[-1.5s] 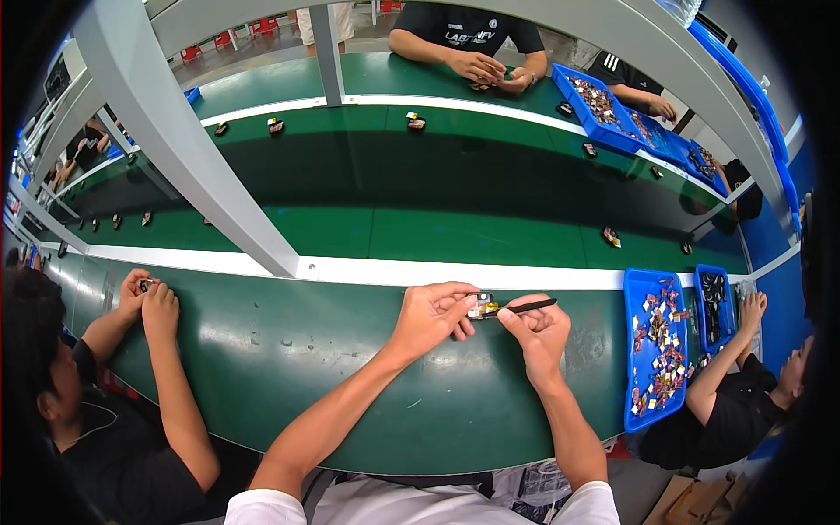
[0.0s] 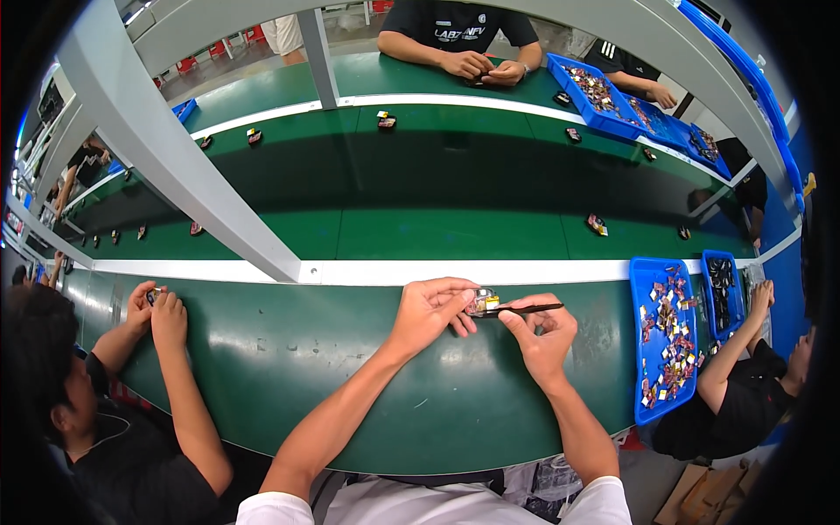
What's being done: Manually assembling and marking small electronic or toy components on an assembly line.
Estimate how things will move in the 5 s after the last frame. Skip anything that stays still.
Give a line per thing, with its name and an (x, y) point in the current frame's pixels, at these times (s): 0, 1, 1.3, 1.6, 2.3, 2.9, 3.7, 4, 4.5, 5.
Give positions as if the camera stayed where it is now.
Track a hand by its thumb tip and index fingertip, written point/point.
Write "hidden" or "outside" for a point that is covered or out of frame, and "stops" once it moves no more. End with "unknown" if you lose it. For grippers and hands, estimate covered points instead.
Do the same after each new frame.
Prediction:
black tweezers: (528, 308) (523, 318) (513, 327) (508, 333) (510, 301) (516, 289) (498, 295) (501, 297) (495, 299) (490, 300)
small black casing with circuit board and battery: (482, 303) (484, 305) (483, 303) (482, 304) (359, 204) stops
left hand: (469, 293)/(479, 289) (472, 296)/(481, 291) (475, 302)/(478, 290) (472, 302)/(473, 292) (352, 178)/(339, 177) (573, 373)/(566, 369) (555, 469)/(554, 457) (552, 473)/(556, 460) (549, 477)/(549, 465) (543, 473)/(547, 463)
right hand: (504, 311)/(514, 305) (499, 319)/(508, 316) (493, 322)/(502, 319) (490, 325)/(493, 326) (496, 300)/(506, 308) (500, 293)/(509, 289) (482, 301)/(487, 293) (489, 302)/(497, 297) (482, 304)/(490, 300) (477, 306)/(485, 305)

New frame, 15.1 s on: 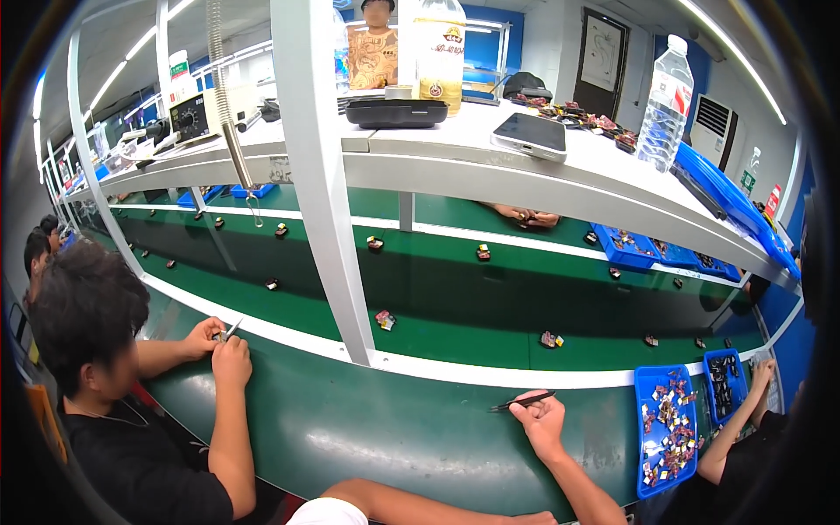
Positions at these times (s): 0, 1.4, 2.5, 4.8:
black tweezers: (525, 400) (560, 384) (549, 389) (551, 403)
small black casing with circuit board and battery: (551, 340) (551, 340) (530, 368) (530, 387)
left hand: outside (510, 330)/(510, 331) (506, 356)/(502, 361) (517, 385)/(514, 384)
right hand: (513, 405)/(519, 399) (548, 385)/(556, 382) (537, 391)/(545, 386) (537, 402)/(545, 397)

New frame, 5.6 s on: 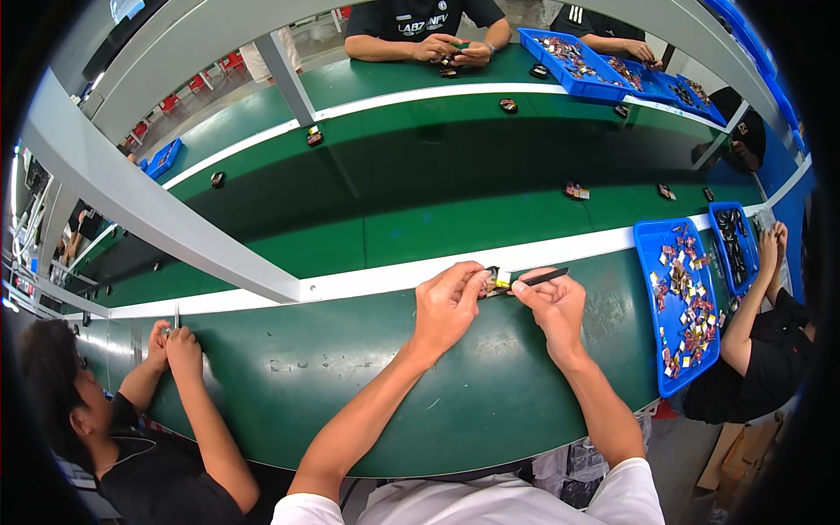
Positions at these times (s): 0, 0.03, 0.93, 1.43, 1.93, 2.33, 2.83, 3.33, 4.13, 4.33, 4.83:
black tweezers: (535, 280) (535, 280) (535, 281) (535, 280) (535, 281) (535, 288) (534, 289) (532, 290) (528, 297) stops
small black casing with circuit board and battery: (495, 282) (495, 282) (493, 284) (508, 282) (512, 287) (507, 288) (506, 285) (500, 281) (505, 280) stops
right hand: (517, 288)/(523, 280) (517, 288)/(523, 280) (518, 288)/(522, 280) (517, 287)/(522, 282) (514, 288)/(522, 279) (513, 291)/(520, 285) (511, 293)/(518, 287) (510, 294)/(518, 286) (508, 297)/(515, 294) stops

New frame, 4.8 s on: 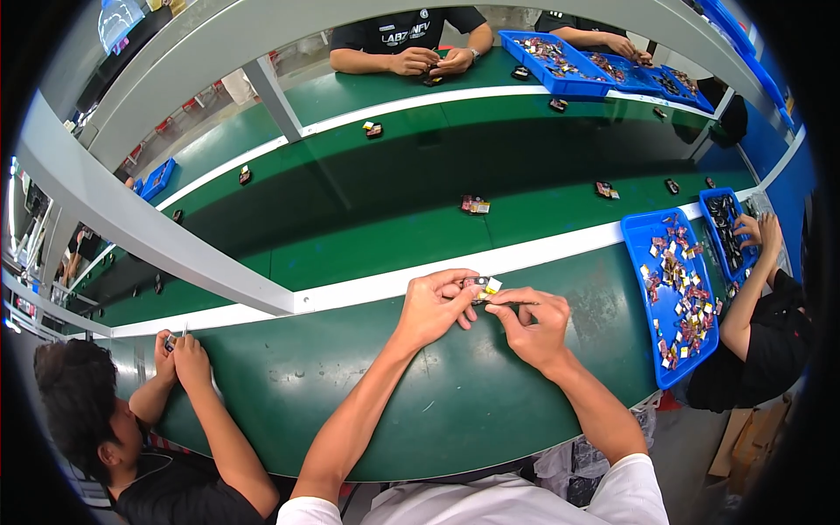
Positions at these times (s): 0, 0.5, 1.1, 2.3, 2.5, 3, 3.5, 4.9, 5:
black tweezers: (511, 303) (514, 295) (515, 281) (513, 287) (509, 289) (519, 282) (519, 285) (515, 292) (514, 293)
small black casing with circuit board and battery: (482, 289) (488, 287) (316, 233) stops
small black casing with circuit board and battery: (475, 206) (475, 206) (475, 206) (479, 298) (478, 298) (483, 301) (483, 302) (467, 301) (467, 300)
left hand: (476, 289)/(479, 277) (463, 275)/(464, 266) (435, 198)/(430, 199) (465, 285)/(463, 278) (466, 286)/(463, 277) (470, 290)/(467, 279) (466, 285)/(469, 282) (459, 280)/(465, 282) (458, 280)/(463, 281)
right hand: (493, 304)/(498, 300) (494, 297)/(498, 295) (504, 284)/(513, 289) (497, 293)/(505, 286) (493, 294)/(502, 286) (498, 291)/(502, 286) (497, 295)/(503, 289) stops

